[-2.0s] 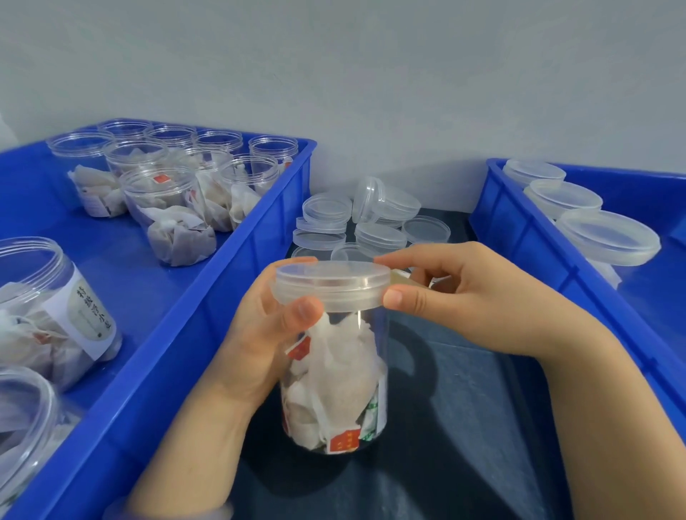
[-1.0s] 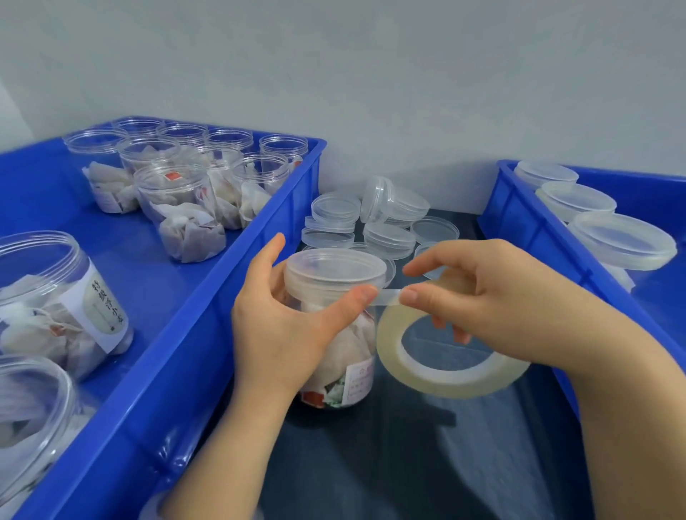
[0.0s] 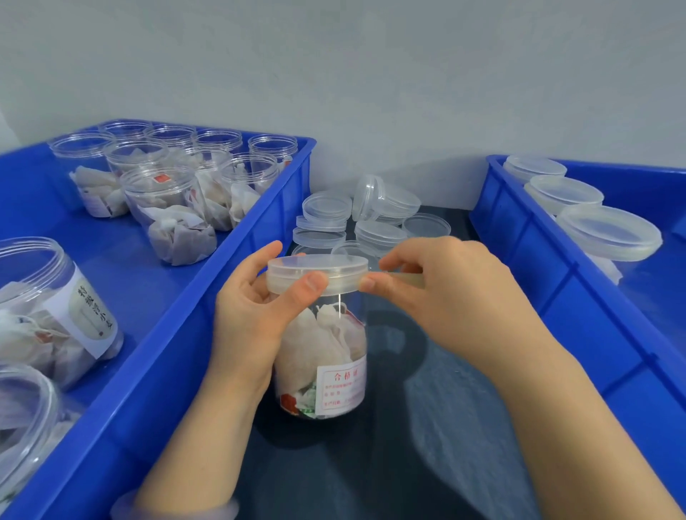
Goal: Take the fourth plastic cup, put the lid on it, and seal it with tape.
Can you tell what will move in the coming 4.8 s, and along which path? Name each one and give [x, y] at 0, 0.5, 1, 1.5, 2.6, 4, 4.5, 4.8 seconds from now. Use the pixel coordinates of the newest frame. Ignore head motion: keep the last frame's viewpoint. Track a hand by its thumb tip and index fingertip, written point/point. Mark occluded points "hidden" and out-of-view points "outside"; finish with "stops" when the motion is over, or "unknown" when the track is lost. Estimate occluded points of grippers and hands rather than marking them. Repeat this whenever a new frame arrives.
lidded clear plastic jar of tea bags: [319, 338] [318, 336] [310, 338] [327, 344] [329, 340] [334, 315] [331, 321] [338, 331]
roll of clear tape: [413, 281] [416, 289] [413, 296] [426, 284] [417, 279] [410, 258] [418, 255] [413, 260]
left hand: [328, 286]/[288, 239] [358, 285]/[296, 235] [333, 283]/[311, 262] [333, 294]/[329, 262] [321, 290]/[311, 248] [355, 297]/[322, 242] [342, 292]/[302, 236] [348, 300]/[311, 238]
right hand: [352, 273]/[374, 269] [376, 270]/[397, 312] [386, 277]/[389, 292] [380, 294]/[397, 298] [375, 287]/[401, 286] [352, 281]/[387, 262] [377, 286]/[419, 282] [380, 289]/[420, 291]

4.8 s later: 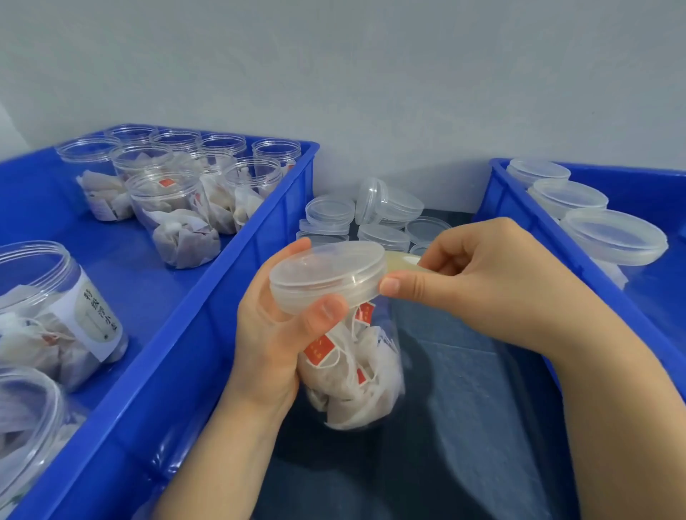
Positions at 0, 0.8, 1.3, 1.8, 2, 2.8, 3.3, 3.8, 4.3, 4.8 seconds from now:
lidded clear plastic jar of tea bags: [341, 336] [344, 320] [346, 350] [348, 363] [359, 365] [319, 331] [326, 359] [321, 372] [333, 368] [338, 355]
roll of clear tape: [416, 265] [419, 273] [424, 273] [425, 281] [429, 282] [405, 297] [412, 298] [419, 313] [428, 345] [430, 350]
left hand: [351, 305]/[314, 242] [358, 317]/[288, 228] [346, 317]/[315, 235] [337, 345]/[329, 262] [350, 332]/[341, 269] [342, 298]/[287, 240] [348, 321]/[312, 246] [321, 317]/[317, 255] [327, 316]/[322, 249] [373, 346]/[333, 262]
right hand: [383, 294]/[423, 296] [384, 310]/[409, 295] [396, 297]/[406, 277] [391, 304]/[394, 282] [392, 296]/[400, 282] [356, 362]/[358, 292] [366, 344]/[373, 276] [416, 344]/[383, 306] [408, 365]/[388, 328] [373, 341]/[379, 312]

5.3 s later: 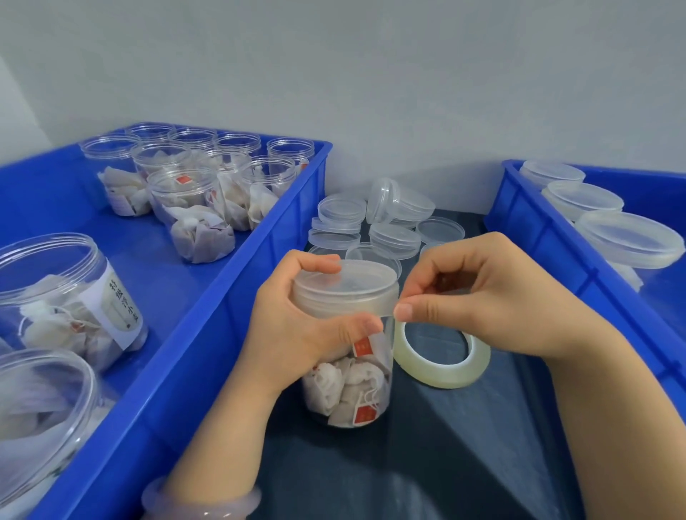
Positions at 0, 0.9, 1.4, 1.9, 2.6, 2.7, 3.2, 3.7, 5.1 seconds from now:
lidded clear plastic jar of tea bags: [346, 343] [354, 345] [357, 345] [340, 332] [339, 335] [337, 332] [346, 340] [365, 345] [356, 348]
left hand: [383, 332]/[343, 272] [366, 311]/[326, 243] [363, 298]/[340, 249] [344, 292]/[314, 248] [351, 293]/[319, 247] [349, 290]/[317, 248] [355, 298]/[328, 251] [398, 330]/[350, 245] [369, 303]/[339, 268]
right hand: [396, 317]/[399, 316] [402, 302]/[400, 314] [403, 305]/[401, 316] [380, 326]/[404, 338] [391, 297]/[388, 308] [392, 292]/[390, 304] [391, 296]/[391, 308] [405, 288]/[407, 300] [408, 294]/[401, 306]

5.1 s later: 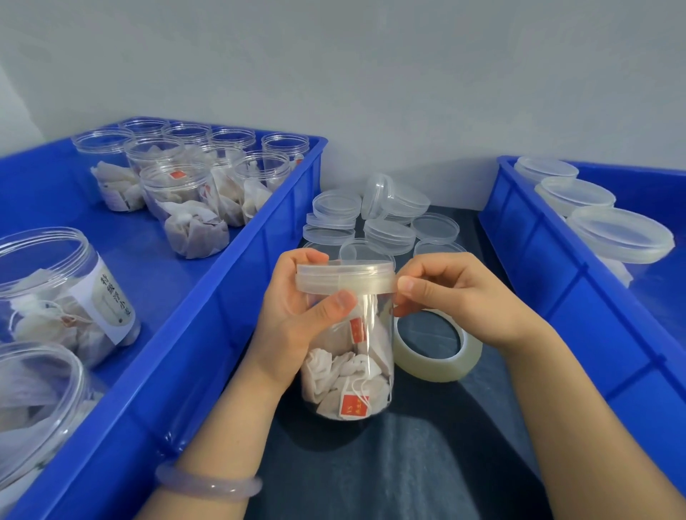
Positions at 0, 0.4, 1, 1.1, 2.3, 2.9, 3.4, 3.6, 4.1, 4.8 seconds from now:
lidded clear plastic jar of tea bags: [346, 341] [348, 339] [341, 353] [340, 351] [363, 317] [331, 316] [331, 318] [351, 335] [348, 314] [337, 323]
left hand: [358, 297]/[330, 263] [356, 303]/[330, 264] [346, 297]/[324, 272] [345, 302]/[326, 273] [344, 273]/[321, 248] [352, 289]/[314, 245] [360, 301]/[322, 246] [360, 293]/[359, 257] [339, 298]/[323, 236] [266, 245]/[322, 234]
right hand: [399, 288]/[392, 300] [396, 288]/[393, 302] [374, 290]/[387, 309] [377, 296]/[394, 316] [390, 266]/[399, 292] [355, 280]/[350, 305] [353, 290]/[370, 311] [355, 322]/[360, 242] [344, 332]/[359, 223] [356, 260]/[351, 222]

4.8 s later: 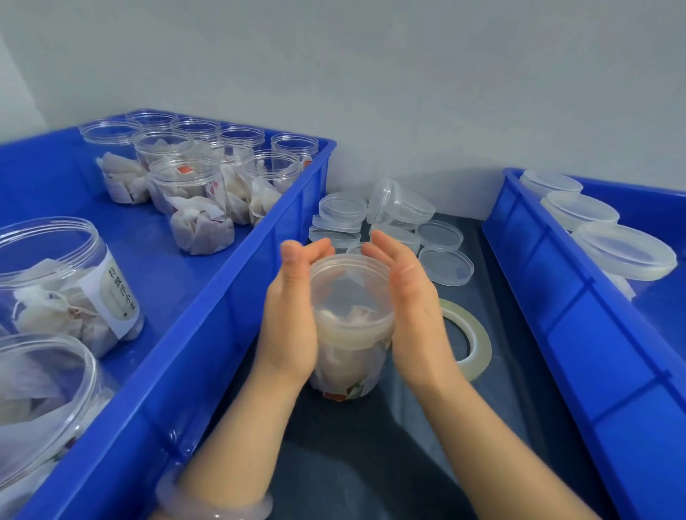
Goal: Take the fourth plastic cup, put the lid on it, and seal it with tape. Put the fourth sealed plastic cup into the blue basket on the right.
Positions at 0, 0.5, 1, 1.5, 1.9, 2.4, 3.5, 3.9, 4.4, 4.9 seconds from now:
lidded clear plastic jar of tea bags: [350, 327] [347, 328] [350, 335] [351, 335] [351, 337] [353, 337] outside [671, 321] [658, 330] [660, 313]
left hand: [286, 246]/[335, 237] [286, 241]/[338, 243] [304, 229]/[354, 249] [305, 242]/[349, 236] [310, 243]/[355, 254] [316, 243]/[360, 256] outside [666, 268]/[672, 275] [657, 279]/[649, 260] [556, 220]/[566, 211]
right hand: [376, 266]/[365, 226] [397, 251]/[368, 242] [393, 249]/[372, 244] [400, 257]/[372, 231] [404, 248]/[364, 258] [406, 244]/[364, 264] outside outside/[678, 263] outside/[670, 260] [582, 231]/[556, 226]

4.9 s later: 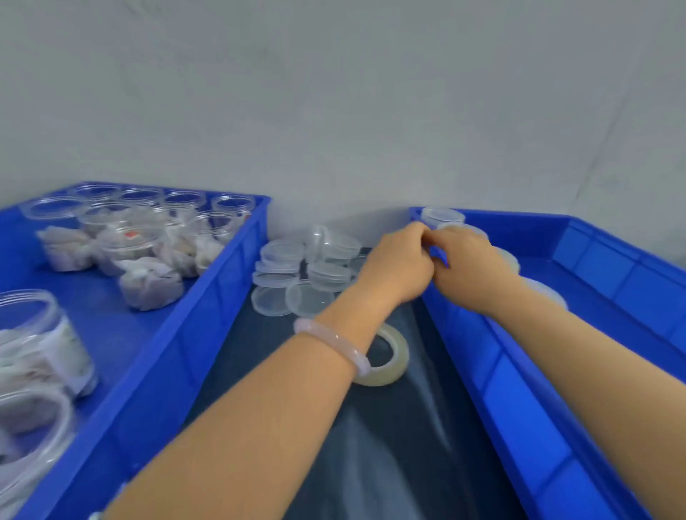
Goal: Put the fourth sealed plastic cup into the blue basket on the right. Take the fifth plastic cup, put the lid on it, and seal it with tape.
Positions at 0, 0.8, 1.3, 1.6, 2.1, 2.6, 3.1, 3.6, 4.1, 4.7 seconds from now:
clear plastic jar of tea bags: [38, 345] outside [50, 186] [256, 307] [264, 318] [269, 313] [276, 323] [276, 324] stops
round translucent plastic lid: [310, 299] [310, 299] [310, 299] [313, 302] [319, 307] [316, 291] [299, 293] [295, 293] [290, 291] [296, 294]
left hand: [419, 248]/[428, 241] [23, 316]/[33, 323] [211, 108]/[212, 118] [254, 233]/[275, 250] [240, 262]/[272, 267] [279, 283]/[277, 260] [268, 284]/[286, 269] [250, 284]/[291, 279] [258, 291]/[291, 290] [251, 292]/[291, 293]
right hand: [436, 254]/[422, 251] [43, 338]/[27, 305] [206, 115]/[221, 115] [298, 259]/[300, 243] [313, 321]/[318, 330] [332, 268]/[330, 282] [278, 291]/[266, 275] [256, 321]/[266, 275] [251, 315]/[254, 276] [262, 317]/[263, 282]

